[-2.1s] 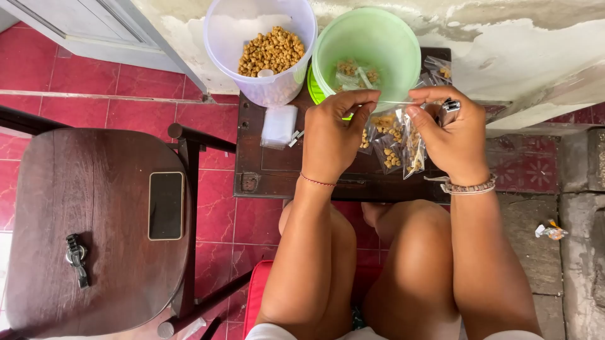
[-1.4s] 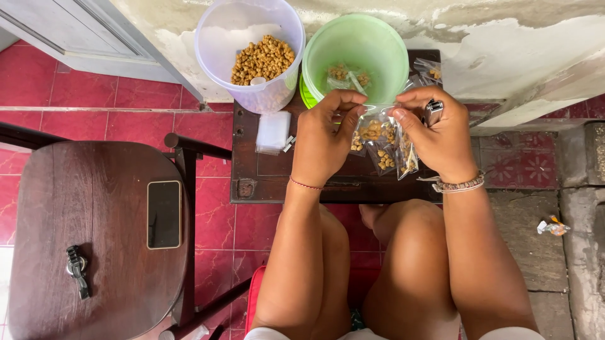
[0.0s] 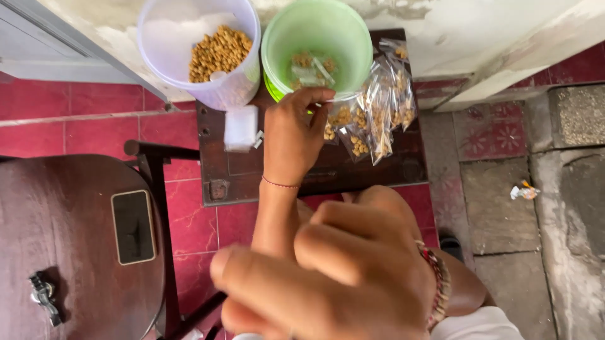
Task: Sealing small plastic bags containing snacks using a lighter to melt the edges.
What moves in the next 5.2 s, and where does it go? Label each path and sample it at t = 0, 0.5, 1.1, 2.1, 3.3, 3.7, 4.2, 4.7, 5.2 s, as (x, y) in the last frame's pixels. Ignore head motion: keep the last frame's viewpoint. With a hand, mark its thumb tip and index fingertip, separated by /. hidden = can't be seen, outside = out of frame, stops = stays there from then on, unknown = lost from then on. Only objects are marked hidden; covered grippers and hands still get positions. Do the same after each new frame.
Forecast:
small silver and blue stapler: hidden hidden (408, 328) (397, 96) (376, 105) (383, 105) (393, 100) stops
left hand: (326, 105)/(330, 95) (325, 110)/(331, 100) (323, 107)/(326, 98) (325, 106)/(327, 96) (321, 109)/(328, 100) (322, 113)/(328, 105) (322, 107)/(334, 99) (322, 107)/(333, 100) (336, 116)/(334, 103)
right hand: (222, 255)/(219, 259) (341, 274)/outside (436, 245)/(448, 239) (358, 95)/(368, 89) (356, 105)/(354, 100) (357, 107)/(354, 104) (361, 99)/(363, 95) (364, 105)/(363, 101) (358, 108)/(358, 95)

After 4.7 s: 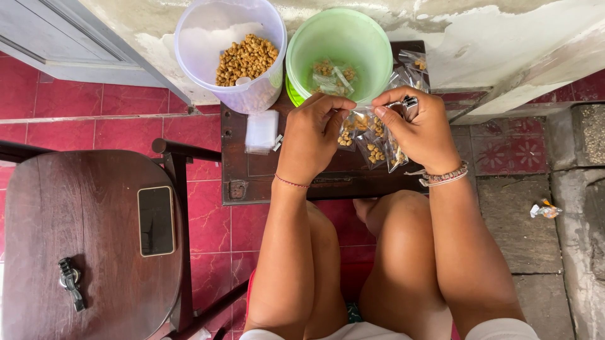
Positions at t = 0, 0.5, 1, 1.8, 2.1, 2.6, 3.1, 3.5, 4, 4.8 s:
small silver and blue stapler: (408, 105) (411, 103) (413, 103) (433, 112) (426, 107) (420, 112) (419, 112) (425, 114) stops
small clear bag of nuts: (361, 120) (362, 120) (363, 115) (369, 122) (382, 131) (387, 133) (386, 134) (393, 136) (390, 137) (386, 137)
left hand: (341, 109)/(352, 103) (354, 118)/(353, 105) (369, 122)/(359, 100) (369, 121)/(368, 117) (385, 129)/(385, 125) (394, 131)/(391, 127) (395, 131)/(390, 127) (403, 133)/(398, 128) (407, 138)/(403, 122) (396, 132)/(391, 132)
right hand: (382, 109)/(380, 105) (375, 112)/(375, 99) (379, 111)/(381, 100) (463, 76)/(448, 84) (469, 71)/(444, 84) (453, 71)/(431, 92) (450, 70)/(428, 92) (456, 69)/(435, 94) (467, 72)/(446, 96) (460, 72)/(441, 96)

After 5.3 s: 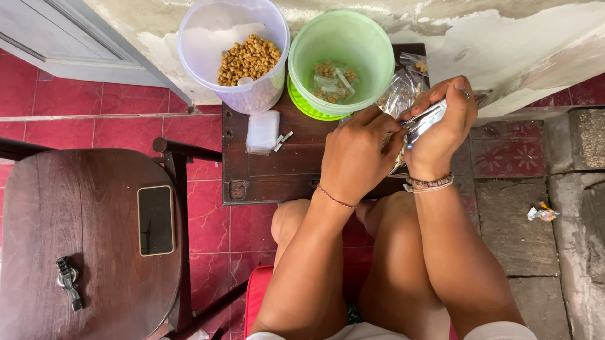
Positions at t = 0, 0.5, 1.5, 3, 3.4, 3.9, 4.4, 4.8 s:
small silver and blue stapler: (424, 120) (430, 119) (431, 109) (362, 105) (355, 103) (359, 102) (365, 110) (340, 84)
small clear bag of nuts: (391, 138) (398, 139) (365, 130) (351, 163) stops
left hand: (397, 133)/(393, 135) (403, 137)/(402, 137) (369, 127)/(366, 125) (354, 107)/(357, 124) (357, 104)/(351, 123) (344, 104)/(348, 118) (344, 124)/(345, 132) (340, 80)/(350, 101)
right hand: (463, 80)/(436, 101) (465, 79)/(440, 101) (470, 68)/(440, 87) (364, 110)/(371, 89) (357, 128)/(364, 91) (376, 118)/(374, 93) (383, 95)/(383, 87) (332, 65)/(335, 61)

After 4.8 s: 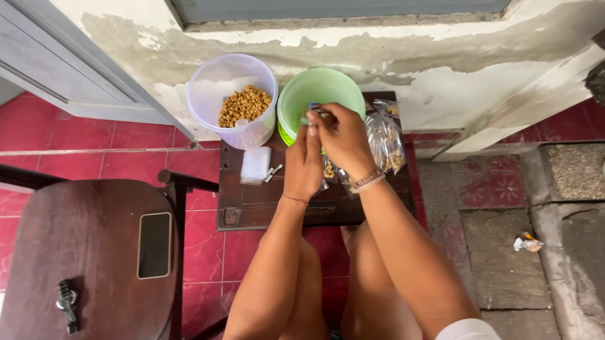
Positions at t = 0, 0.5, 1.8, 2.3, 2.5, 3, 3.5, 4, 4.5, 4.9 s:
small silver and blue stapler: (314, 127) (325, 107) (315, 129) (316, 130) (317, 130) (315, 132) (312, 133) (299, 135) (296, 129) (300, 128)
left hand: (310, 126)/(322, 141) (338, 98)/(327, 112) (319, 129)/(326, 150) (323, 130)/(325, 154) (320, 131)/(325, 156) (317, 129)/(323, 156) (315, 132)/(320, 158) (304, 126)/(309, 150) (300, 123)/(305, 147) (303, 126)/(309, 150)
right hand: (309, 113)/(312, 109) (334, 105)/(330, 94) (326, 134)/(322, 123) (326, 138)/(325, 124) (324, 138)/(323, 131) (320, 140)/(317, 139) (319, 145)/(314, 143) (311, 157)/(300, 116) (313, 168)/(299, 115) (315, 169)/(305, 121)

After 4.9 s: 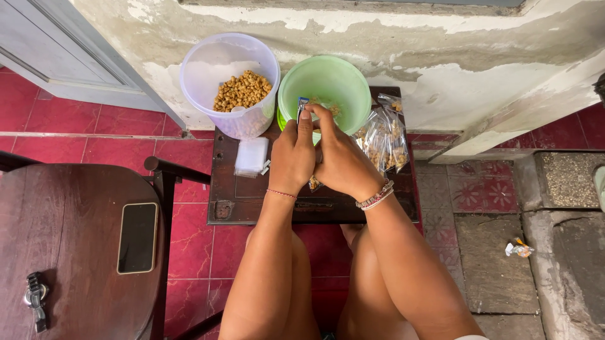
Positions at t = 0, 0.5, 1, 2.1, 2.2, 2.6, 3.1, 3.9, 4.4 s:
small silver and blue stapler: (302, 113) (307, 116) (271, 122) (269, 129) (269, 130) (271, 134) (297, 150) (308, 170) (308, 170)
strip of staples: hidden hidden hidden hidden hidden hidden (325, 164) (329, 145) (329, 145)
left hand: (307, 109)/(311, 139) (304, 113)/(318, 136) (282, 124)/(284, 121) (284, 125)/(282, 127) (282, 124)/(281, 127) (284, 127)/(281, 122) (309, 143)/(310, 149) (329, 153)/(337, 145) (330, 151)/(337, 145)
right hand: (316, 160)/(308, 105) (309, 154)/(310, 131) (316, 140)/(315, 132) (286, 160)/(286, 163) (284, 161)/(285, 164) (286, 162)/(285, 163) (331, 157)/(321, 161) (338, 143)/(329, 141) (338, 142)/(328, 140)

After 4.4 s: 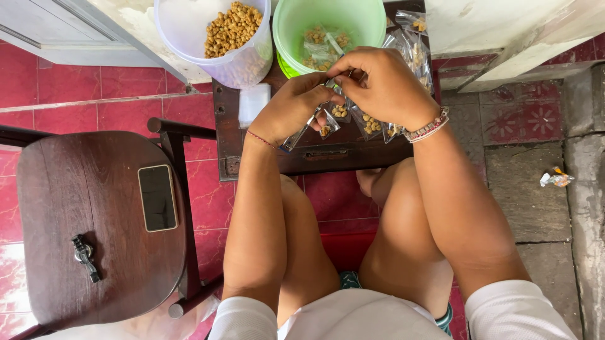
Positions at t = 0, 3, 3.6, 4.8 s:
small silver and blue stapler: (310, 115) (323, 76) (297, 78) hidden
left hand: (332, 90)/(342, 81) (326, 89)/(318, 92) (309, 85)/(300, 86) (304, 104)/(301, 122)
right hand: (342, 77)/(330, 76) (335, 103)/(318, 109) (334, 126)/(338, 130) (329, 99)/(328, 93)

